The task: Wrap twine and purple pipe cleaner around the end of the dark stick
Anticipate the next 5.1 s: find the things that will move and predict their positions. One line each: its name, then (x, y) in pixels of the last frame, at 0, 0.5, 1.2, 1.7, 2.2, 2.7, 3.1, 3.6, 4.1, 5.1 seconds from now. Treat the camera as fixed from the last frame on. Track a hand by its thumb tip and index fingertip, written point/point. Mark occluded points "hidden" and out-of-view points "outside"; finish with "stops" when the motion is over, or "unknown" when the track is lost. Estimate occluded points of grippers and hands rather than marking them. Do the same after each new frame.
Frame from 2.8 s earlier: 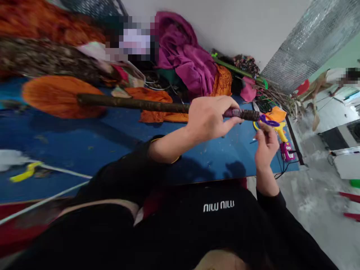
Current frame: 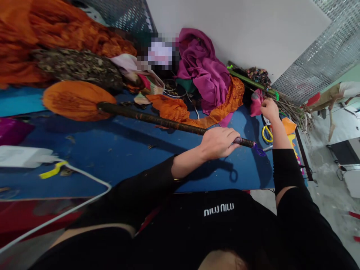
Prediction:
dark stick with orange fabric head and purple loop: (160, 121) (157, 120) (159, 123) (155, 121) (156, 121) (158, 122) (155, 121) (158, 122) (155, 120) (174, 123)
small pink cloth: (257, 103) (248, 125) (243, 139) (239, 129) (241, 136) (241, 134) (250, 125) stops
left hand: (239, 142)/(235, 139) (237, 140)/(234, 135) (234, 141)/(230, 137) (232, 138)/(230, 134) (234, 140)/(231, 134) (231, 138)/(232, 133) (233, 137)/(231, 134) (230, 139)/(231, 134) (232, 136)/(231, 130) (231, 134)/(230, 122)
right hand: (263, 108)/(260, 108) (256, 112)/(255, 111) (237, 140)/(234, 135) (238, 133)/(236, 136) (235, 136)/(234, 136) (239, 144)/(241, 145) (259, 115)/(264, 110) (234, 136)/(230, 138) (238, 139)/(237, 130) (250, 126)/(248, 137)

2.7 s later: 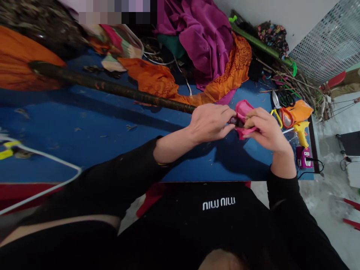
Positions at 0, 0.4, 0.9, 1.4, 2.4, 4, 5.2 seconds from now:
dark stick with orange fabric head and purple loop: (132, 94) (130, 94) (134, 95) (128, 92) (152, 96) (149, 96) (148, 100)
small pink cloth: (245, 119) (256, 109) stops
yellow hot glue gun: (301, 130) (301, 130) (301, 130) (301, 130) (301, 130) (337, 139) (267, 143)
left hand: (232, 123)/(233, 116) (234, 122)/(232, 117) (231, 123)/(232, 118) (233, 120)/(232, 112) (232, 118)/(231, 102) (247, 110)/(247, 111) (242, 121)/(248, 116)
right hand: (241, 131)/(243, 132) (269, 95)/(276, 90) (235, 120)/(230, 122) (240, 124)/(240, 113) (257, 109)/(253, 122) (324, 141)/(325, 136) (260, 149)/(264, 132)

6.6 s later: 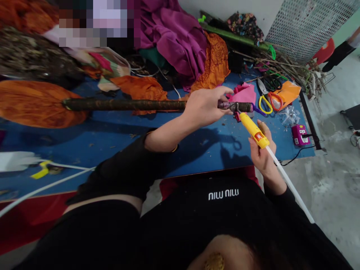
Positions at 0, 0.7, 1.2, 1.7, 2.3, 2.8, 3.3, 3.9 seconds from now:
yellow hot glue gun: (254, 130) (300, 117) (293, 111) stops
left hand: (227, 111)/(231, 93) (225, 115)/(231, 103) (224, 114)/(227, 108) (224, 112)/(229, 105) (229, 112)/(232, 106) (230, 112)/(232, 106) (230, 111)/(233, 105) (231, 107)/(232, 102)
right hand: (250, 139)/(256, 118) (292, 120)/(301, 109) (294, 119)/(298, 111) (256, 116)/(254, 111) (245, 112)/(241, 109) (245, 117)/(244, 117) (241, 117)/(239, 118) (242, 116)/(242, 116)

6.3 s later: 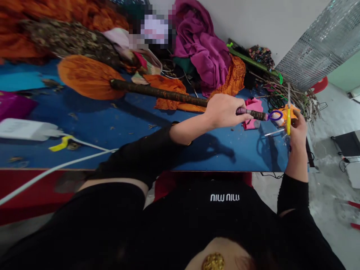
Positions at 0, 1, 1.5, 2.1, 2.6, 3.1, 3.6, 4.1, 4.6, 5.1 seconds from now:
dark stick with orange fabric head and purple loop: (170, 95) (169, 95) (169, 95) (169, 94) (168, 97) (171, 96) (164, 104) (165, 106) (169, 105) (171, 104)
scissors with yellow and red handles: (289, 111) (270, 142) (266, 139) (264, 152) (271, 126) (265, 114) (268, 114) stops
left hand: (250, 116)/(241, 113) (237, 118)/(242, 111) (240, 118)/(241, 112) (238, 115)/(243, 107) (249, 115)/(237, 115) (243, 117)/(237, 114) (242, 114)/(242, 112) (246, 120)/(251, 113) (245, 121)/(248, 118) (250, 139)/(246, 132)
right hand: (281, 120)/(288, 109) (275, 155)/(258, 142) (272, 148)/(255, 142) (266, 168)/(253, 151) (269, 126)/(274, 122) (264, 116)/(266, 115) (262, 120)/(258, 109) (259, 117)/(254, 114) stops

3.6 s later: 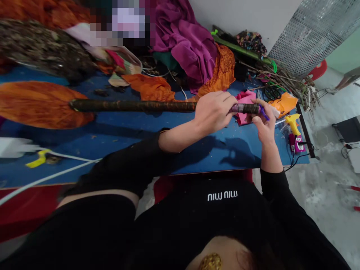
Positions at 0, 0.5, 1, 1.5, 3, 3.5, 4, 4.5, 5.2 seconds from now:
dark stick with orange fabric head and purple loop: (145, 106) (148, 107) (151, 106) (153, 105) (159, 99) (160, 99) (163, 99) (158, 99) (157, 98)
left hand: (235, 109)/(235, 107) (239, 116)/(245, 108) (238, 116)/(242, 113) (246, 135)/(240, 128) (239, 115)/(240, 114) (242, 123)/(234, 125) (240, 110)/(228, 122) (239, 114)/(223, 121) (237, 112)/(234, 117)
right hand: (256, 114)/(252, 102) (254, 111)/(249, 108) (254, 112)/(247, 111) (254, 110)/(247, 110) (255, 105)/(249, 120) (253, 105)/(247, 119) (253, 104)/(248, 119) (254, 105)/(250, 119) (255, 104)/(251, 118)

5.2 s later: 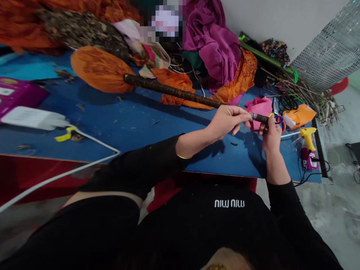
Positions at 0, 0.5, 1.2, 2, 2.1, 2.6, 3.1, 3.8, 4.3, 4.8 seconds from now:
dark stick with orange fabric head and purple loop: (180, 94) (178, 94) (173, 97) (177, 98) (175, 98) (169, 104) (170, 105) (184, 103) stops
left hand: (253, 118)/(249, 122) (257, 109)/(253, 120) (242, 116)/(241, 108) (248, 121)/(245, 110) (248, 121)/(246, 109) (251, 130)/(255, 109) (249, 123)/(259, 120) (247, 120)/(241, 120) (258, 116)/(259, 113) (250, 118)/(248, 106)
right hand: (273, 112)/(264, 125) (271, 111)/(263, 124) (275, 117)/(263, 123) (244, 125)/(247, 134) (253, 121)/(253, 127) (269, 122)/(267, 118) (268, 123)/(261, 120) (269, 117)/(259, 123) (270, 116)/(261, 122) (269, 115)/(261, 125)

